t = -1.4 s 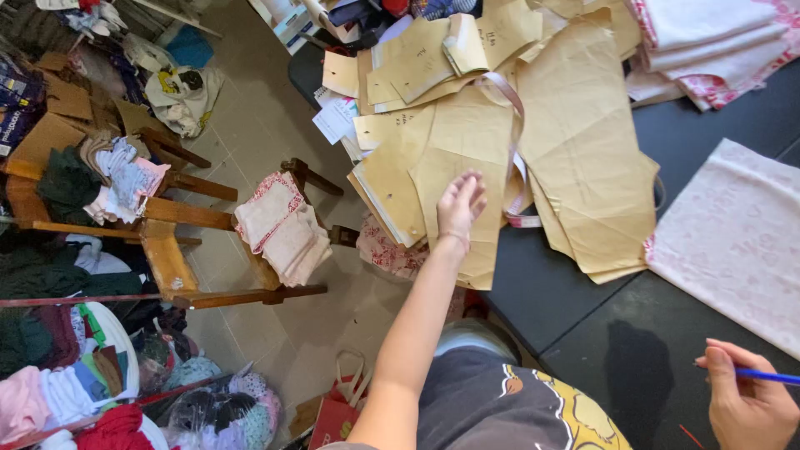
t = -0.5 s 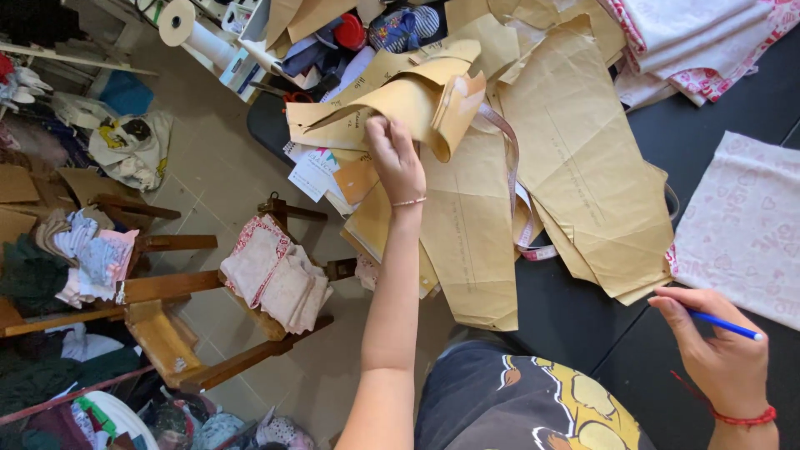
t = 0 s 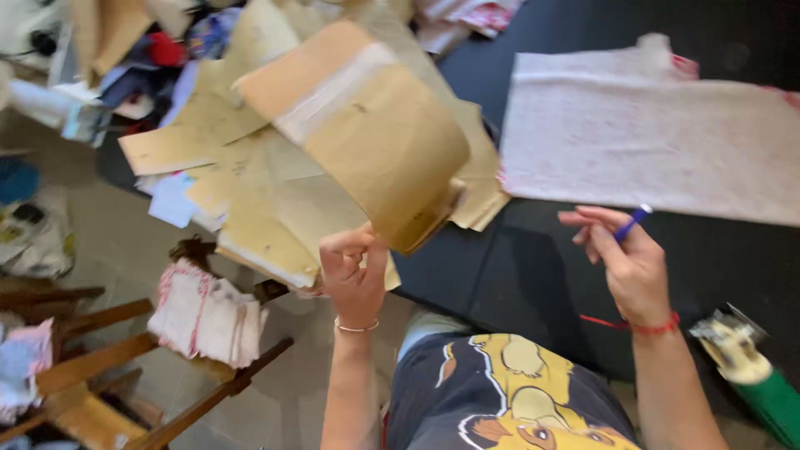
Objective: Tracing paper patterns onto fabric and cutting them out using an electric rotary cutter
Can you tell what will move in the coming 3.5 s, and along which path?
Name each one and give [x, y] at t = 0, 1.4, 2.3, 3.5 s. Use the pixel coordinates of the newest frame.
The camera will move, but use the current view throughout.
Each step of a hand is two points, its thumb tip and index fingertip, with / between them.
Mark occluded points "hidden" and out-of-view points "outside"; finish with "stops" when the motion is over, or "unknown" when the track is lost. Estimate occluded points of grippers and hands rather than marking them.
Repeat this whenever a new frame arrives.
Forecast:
blue pen: [630, 225] [759, 167] [712, 188] outside
large heart-print fabric piece: [650, 138] [650, 138] [650, 138] [757, 117]
paper bodice pattern with white tape strip: [362, 135] [676, 117] [666, 132] [414, 55]
left hand: [377, 242]/[364, 244] [549, 152]/[537, 128] [534, 151]/[525, 125] [383, 106]/[351, 88]
right hand: [593, 226]/[580, 213] [762, 166]/[786, 136] [736, 158]/[724, 168] outside

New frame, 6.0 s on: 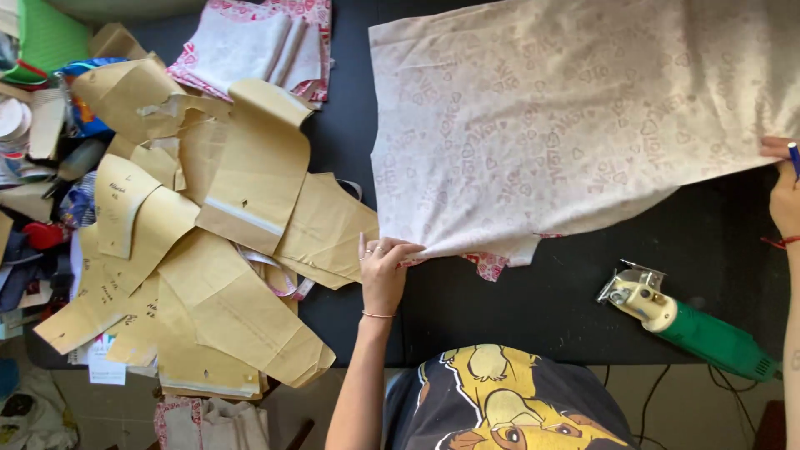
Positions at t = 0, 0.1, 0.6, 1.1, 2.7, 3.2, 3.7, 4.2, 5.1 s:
blue pen: [794, 157] outside [701, 188] [495, 248] outside [502, 186] [520, 289] [515, 383] [483, 301]
large heart-print fabric piece: [581, 119] [585, 124] [589, 126] [571, 138] [553, 190] stops
larger paper trouser pattern: [319, 225] [319, 225] [319, 225] [319, 225] [319, 225] [319, 225] [319, 225] [319, 225] [301, 222]
left hand: [402, 252]/[419, 249] [401, 254]/[417, 252] [420, 254]/[445, 246] [463, 244]/[451, 243] [502, 66]/[530, 30] [420, 87]/[425, 50] [381, 281]/[385, 264] [381, 297]/[373, 309] [282, 275]/[269, 269]
right hand: [784, 153]/[764, 161] [789, 161]/[770, 164] [702, 199]/[683, 190] [492, 267]/[497, 230] outside [478, 196]/[476, 153] [496, 280]/[490, 272] [487, 376]/[486, 362] [469, 307]/[454, 308]

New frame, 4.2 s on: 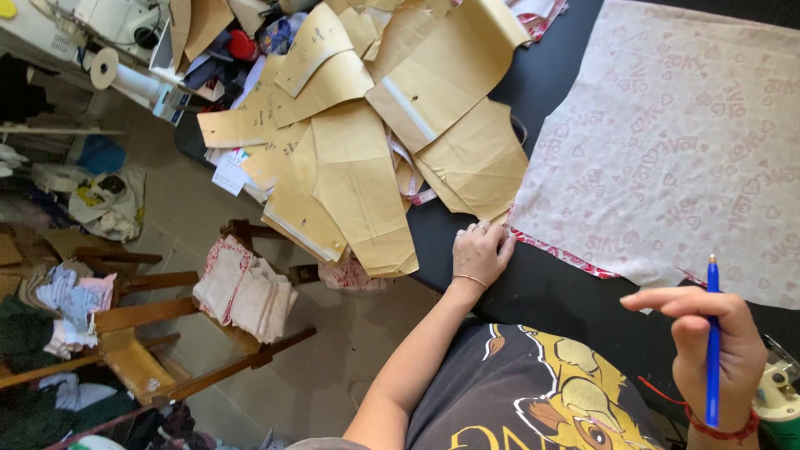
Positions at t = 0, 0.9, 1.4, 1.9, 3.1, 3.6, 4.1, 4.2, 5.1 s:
blue pen: [712, 341] [640, 281] [698, 278] [731, 248] outside outside outside outside outside
paper bodice pattern with white tape strip: [450, 69] [450, 69] [450, 69] [475, 89] [522, 97] stops
smaller paper trouser pattern: hidden hidden [568, 231] [592, 252] [761, 274] [734, 264] [707, 222] [716, 222] [752, 231]
larger paper trouser pattern: [469, 153] [458, 139] [583, 199] [569, 193] [701, 216] [639, 162] [493, 87] [479, 86] [484, 87]
left hand: [512, 235]/[498, 242] [433, 170]/[431, 156] [633, 294]/[661, 269] [473, 164]/[468, 152] [578, 191]/[568, 152] [507, 141]/[508, 139] [433, 159]/[428, 162] stops
right hand: [689, 319]/[670, 315] [618, 281]/[602, 274] [737, 254]/[675, 243] [680, 253]/[689, 253] outside outside outside outside outside

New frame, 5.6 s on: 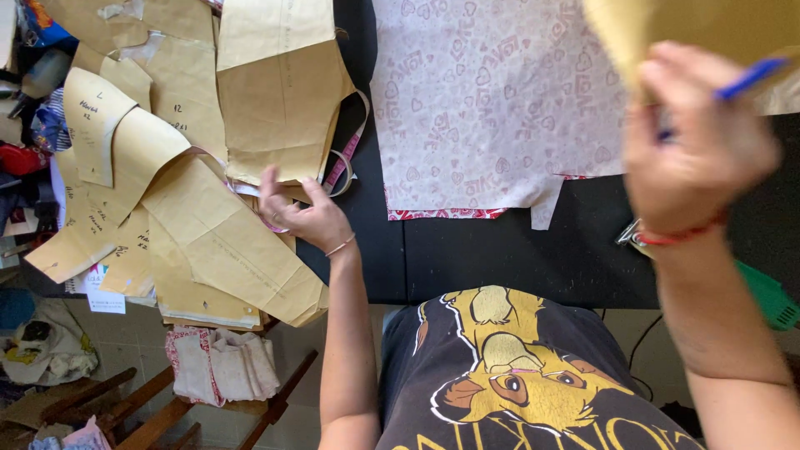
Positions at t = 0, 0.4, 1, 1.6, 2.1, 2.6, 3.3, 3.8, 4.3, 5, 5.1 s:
blue pen: [731, 90] [520, 141] [779, 85] [761, 78] [744, 85] [751, 80] [657, 100] outside outside outside outside
smaller paper trouser pattern: [700, 31] [568, 87] [559, 100] [560, 96] [568, 93] [573, 92] [565, 115] stops
larger paper trouser pattern: [278, 75] [278, 75] [278, 75] [278, 75] [278, 75] [283, 67] outside outside outside outside outside
left hand: [301, 182]/[272, 169] [451, 146]/[443, 145] [435, 120]/[427, 114] [426, 120]/[415, 118] [419, 124]/[411, 127] [384, 91]/[333, 47] [480, 73]/[445, 52] outside outside outside outside
right hand: [649, 73]/[648, 67] [478, 166]/[494, 117] [719, 86]/[776, 76] [710, 84]/[754, 72] [714, 85]/[748, 77] [720, 67]/[761, 68] [621, 70]/[654, 45] outside outside outside outside

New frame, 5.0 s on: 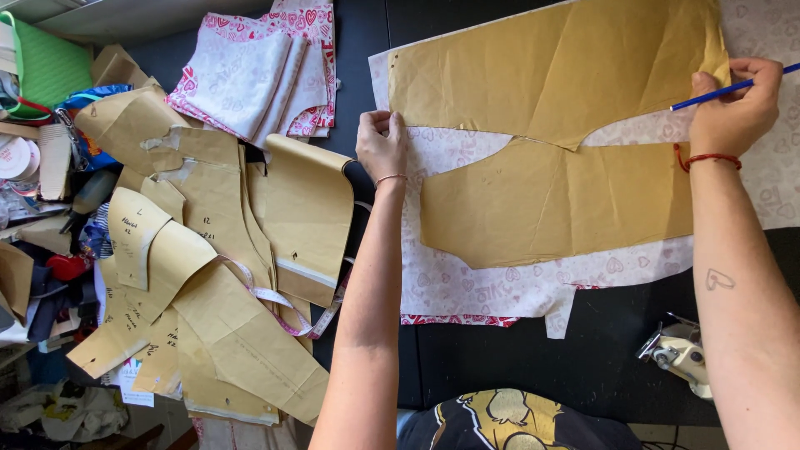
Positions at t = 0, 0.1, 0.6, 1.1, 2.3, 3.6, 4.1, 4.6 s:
blue pen: [729, 89] [729, 90] [737, 95] [758, 87] [782, 197] hidden hidden [739, 196]
smaller paper trouser pattern: [560, 200] [560, 200] [560, 200] [560, 200] [565, 189] hidden hidden [573, 179]
larger paper trouser pattern: [556, 75] [557, 75] [561, 75] [554, 72] [481, 275] stops
left hand: [394, 114]/[388, 118] [395, 114]/[388, 118] [398, 127]/[392, 122] [395, 135]/[399, 122] [422, 257]/[411, 242] unknown
right hand: [695, 80]/[734, 68] [696, 81]/[733, 69] [726, 77]/[746, 66] [734, 65]/[754, 66] [736, 186]/[766, 178] unknown

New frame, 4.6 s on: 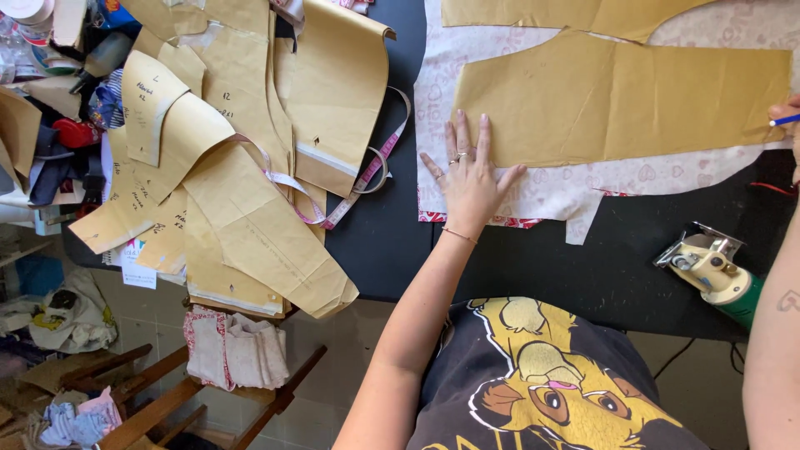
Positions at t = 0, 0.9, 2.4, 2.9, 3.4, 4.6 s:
blue pen: [786, 120] outside hidden hidden [641, 124] outside
smaller paper trouser pattern: [612, 100] [611, 99] hidden hidden [617, 64] [238, 220]
left hand: [525, 169]/[484, 118] [526, 158]/[493, 114] [500, 150]/[468, 110] [498, 144]/[471, 105] [456, 110]/[483, 96] [382, 187]/[383, 187]
right hand: [772, 109]/[787, 101] [765, 100]/outside unknown

